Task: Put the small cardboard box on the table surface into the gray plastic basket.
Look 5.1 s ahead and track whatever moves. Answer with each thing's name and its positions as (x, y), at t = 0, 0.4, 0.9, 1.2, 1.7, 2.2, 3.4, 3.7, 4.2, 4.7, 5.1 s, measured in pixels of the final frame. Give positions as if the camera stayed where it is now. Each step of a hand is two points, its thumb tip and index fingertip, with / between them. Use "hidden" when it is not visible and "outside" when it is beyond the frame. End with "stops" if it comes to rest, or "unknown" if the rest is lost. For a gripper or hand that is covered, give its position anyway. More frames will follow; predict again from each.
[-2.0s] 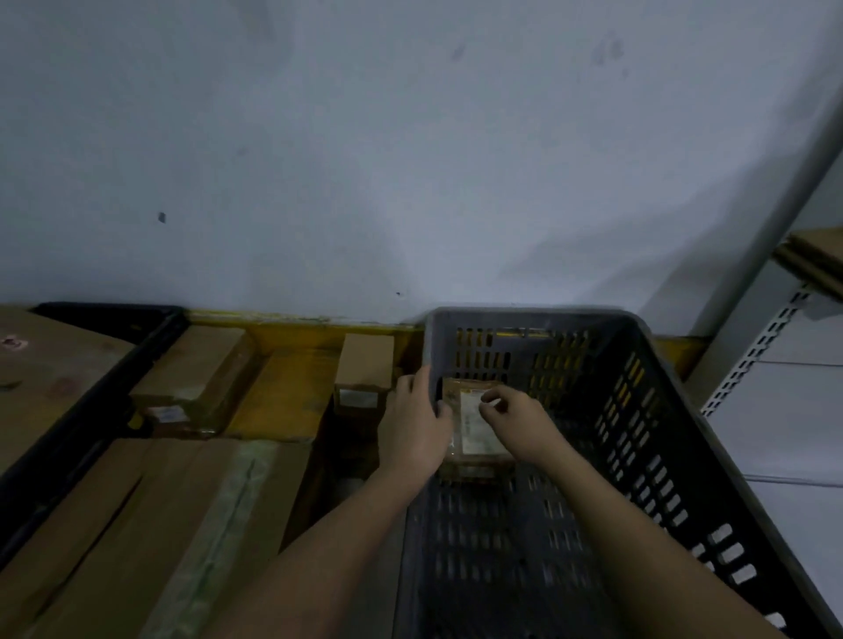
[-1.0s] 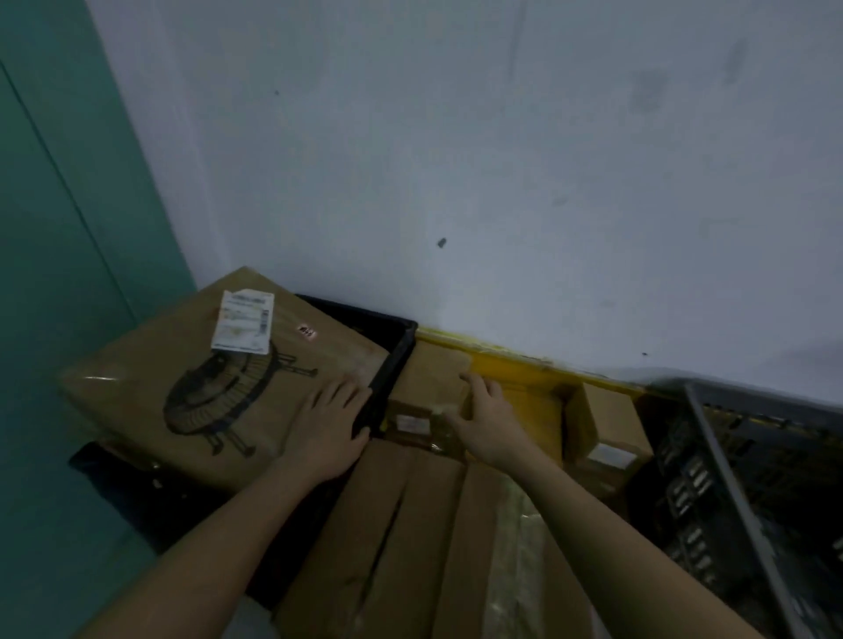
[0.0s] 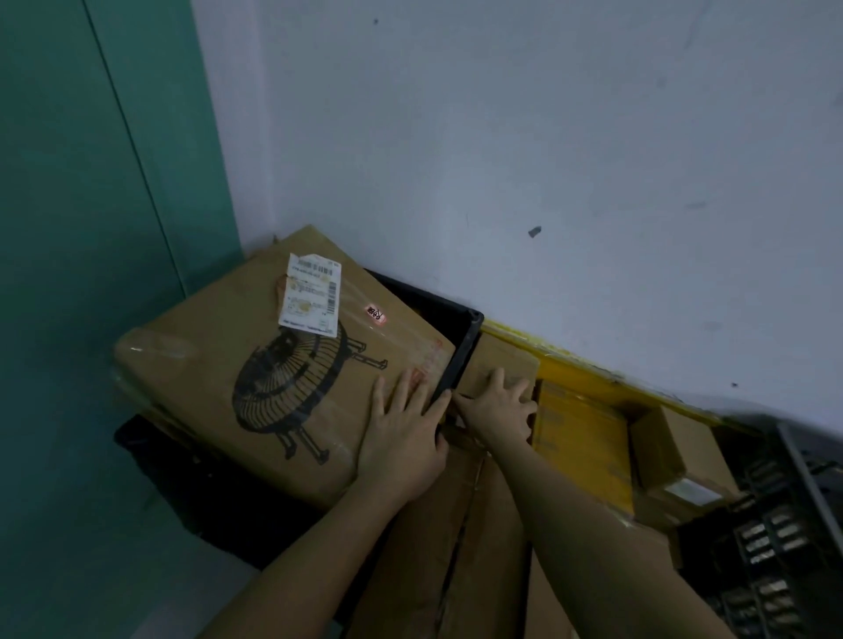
small brown box with white label and yellow tape: (499, 379) (519, 387) (554, 402) (528, 391) (588, 443) (616, 460) outside outside outside outside outside
left hand: (446, 428)/(448, 379) (445, 428)/(448, 379) (511, 394)/(499, 372) (507, 376)/(488, 337) (573, 410)/(534, 306) (599, 419)/(585, 410) outside outside outside stops
right hand: (447, 388)/(495, 371) (550, 381)/(554, 380) (647, 430)/(565, 413) (614, 426)/(578, 418) (655, 430)/(641, 408) (715, 419)/(705, 401) outside outside outside (839, 635)/outside outside

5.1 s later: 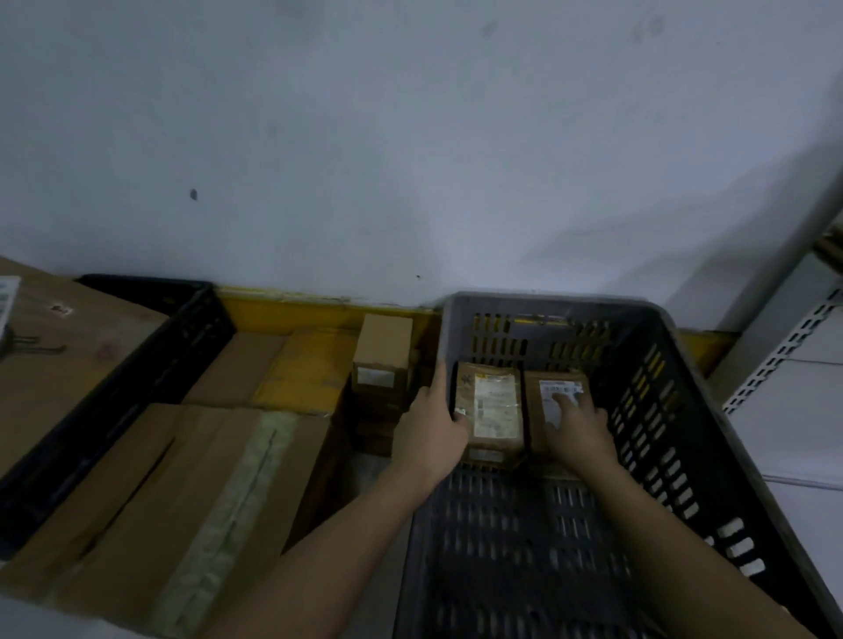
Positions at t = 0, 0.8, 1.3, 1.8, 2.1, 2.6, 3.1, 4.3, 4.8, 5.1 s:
small box with handwritten 7-6 label: (382, 354) (382, 354) (374, 349) (359, 345) (337, 346) (261, 340) (268, 405) (578, 441) (525, 447) (512, 410)
left hand: (464, 410)/(439, 346) (315, 398)/(315, 376) (293, 430)/(301, 408) (291, 429)/(301, 406) (282, 401)/(290, 383) (236, 352)/(235, 341) (236, 387)/(276, 358) (472, 424)/(458, 358) (453, 423)/(440, 358) (450, 423)/(440, 358)
right hand: (545, 421)/(555, 396) (365, 352)/(370, 342) (343, 357)/(378, 338) (372, 334)/(376, 340) (371, 349)/(351, 352) (319, 341)/(324, 352) (291, 341)/(295, 364) (564, 459)/(612, 423) (508, 429)/(547, 405) (499, 410)/(533, 388)

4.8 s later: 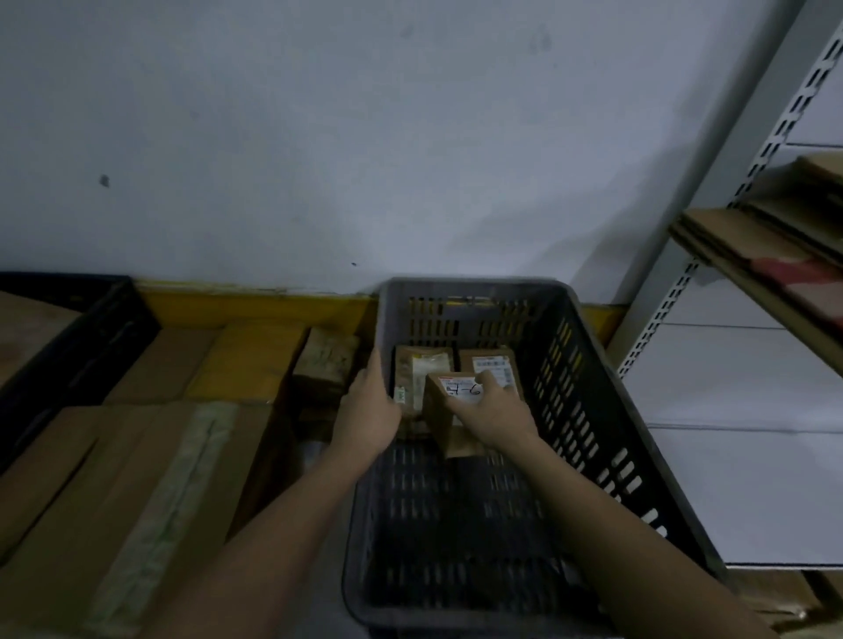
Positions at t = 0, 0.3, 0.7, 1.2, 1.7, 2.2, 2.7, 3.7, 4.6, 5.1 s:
small box with handwritten 7-6 label: (457, 411) (444, 378) (424, 400) (412, 462) stops
small box wrapped in yellowish tape: (325, 362) (325, 362) (325, 362) (325, 362) (325, 362) (325, 362) (325, 362) (329, 359) (299, 345) (251, 378)
left hand: (392, 395)/(377, 336) (389, 395)/(377, 337) (387, 393)/(375, 336) (388, 393)/(374, 340) (388, 394)/(373, 337) (297, 373)/(289, 359) (171, 395)/(169, 379) (161, 398)/(187, 393) (176, 387)/(183, 357) (209, 399)/(237, 316)
right hand: (442, 397)/(476, 375) (432, 380)/(463, 360) (401, 394)/(435, 372) (394, 492)/(431, 446) (418, 440)/(424, 415) (340, 332)/(343, 321) (271, 360)/(280, 358) (293, 363)/(327, 356) (300, 334)/(316, 337) (245, 328)/(245, 331)

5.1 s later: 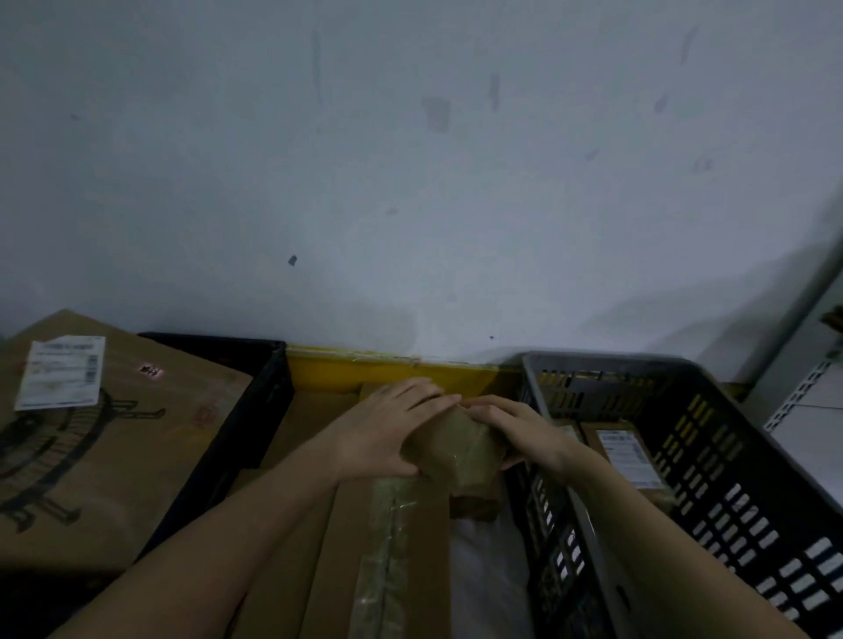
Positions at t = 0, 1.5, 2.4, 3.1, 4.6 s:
small box wrapped in yellowish tape: (457, 449) (534, 390) (663, 544) (631, 547) (629, 545)
flat brown box with shipping label: (476, 505) (476, 505) (476, 505) (476, 505) (467, 454)
left hand: (428, 469)/(457, 391) (520, 404)/(481, 378) (586, 482)/(573, 426) (588, 479)/(583, 443) (444, 463)/(434, 444)
right hand: (468, 402)/(457, 404) (545, 415)/(568, 372) (674, 542)/(685, 521) (643, 562)/(649, 532) (466, 457)/(475, 447)

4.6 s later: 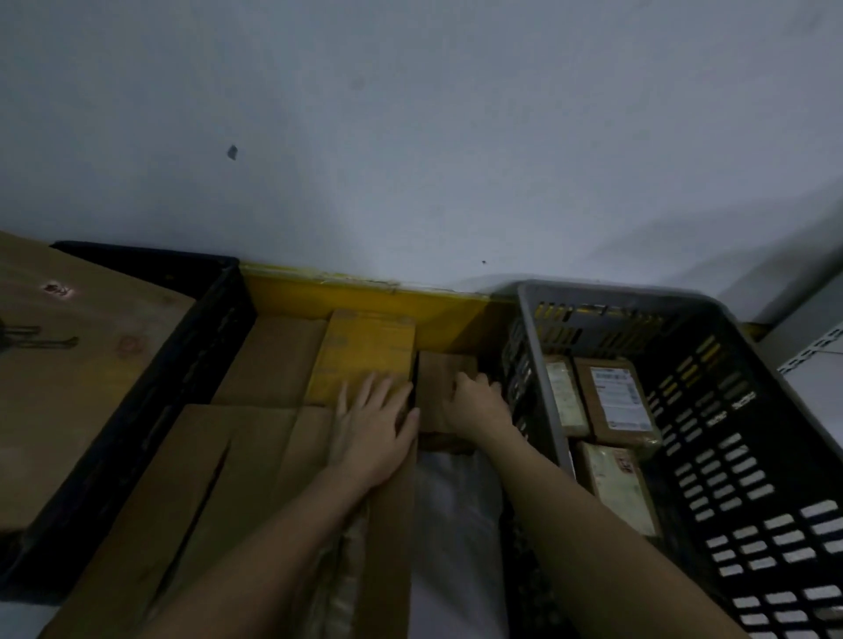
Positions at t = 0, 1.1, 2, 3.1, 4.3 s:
flat brown box with shipping label: (445, 393) (451, 395) (460, 341) (495, 326) (766, 357)
left hand: (416, 405)/(409, 382) (415, 410)/(407, 410) (397, 343)/(408, 248) (424, 295)/(417, 245) (700, 322)/(608, 255)
right hand: (444, 396)/(456, 384) (420, 415)/(472, 392) (492, 338)/(476, 350) (582, 328)/(570, 320) (813, 365)/(773, 332)

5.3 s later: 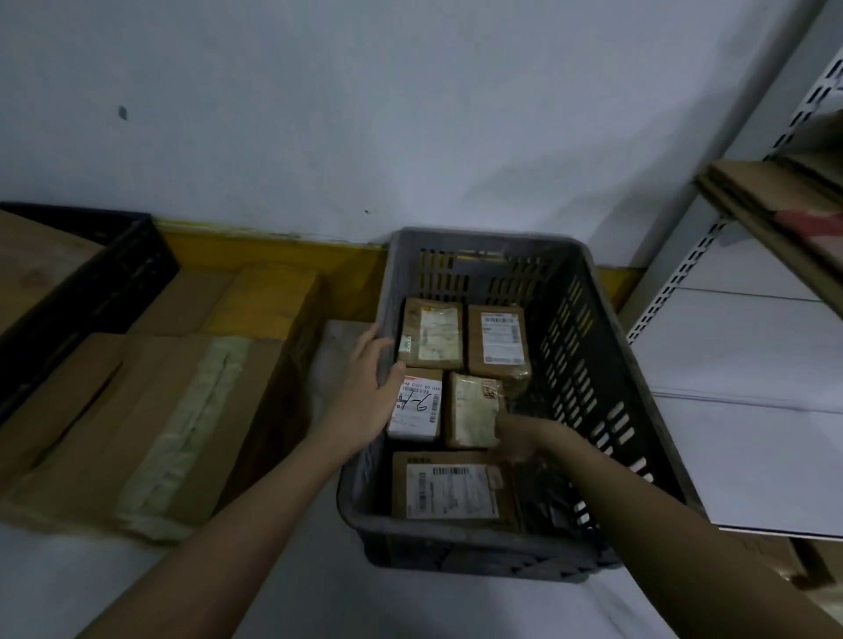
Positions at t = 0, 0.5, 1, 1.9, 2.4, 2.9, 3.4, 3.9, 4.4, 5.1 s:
flat brown box with shipping label: (454, 491) (441, 493) (433, 489) stops
large taped carton with red Chinese characters: (195, 432) (195, 432) (195, 432) (198, 434) (204, 429) (221, 469) (219, 472) (185, 391) (163, 347) (174, 290)
left hand: (403, 359)/(396, 338) (397, 368)/(395, 338) (393, 367)/(391, 333) (177, 403)/(148, 380) (179, 407)/(155, 376) (205, 439)/(164, 403) (191, 436)/(182, 412) (112, 331)/(131, 317) (64, 286)/(122, 318) (36, 234)/(73, 217)
right hand: (493, 453)/(496, 436) (499, 487)/(501, 489) (474, 406)/(471, 415) (239, 376)/(292, 350) (251, 382)/(265, 390) (264, 419)/(288, 429) (274, 416)/(293, 421) (300, 332)/(298, 352) (329, 327)/(310, 338) (265, 269)/(285, 268)

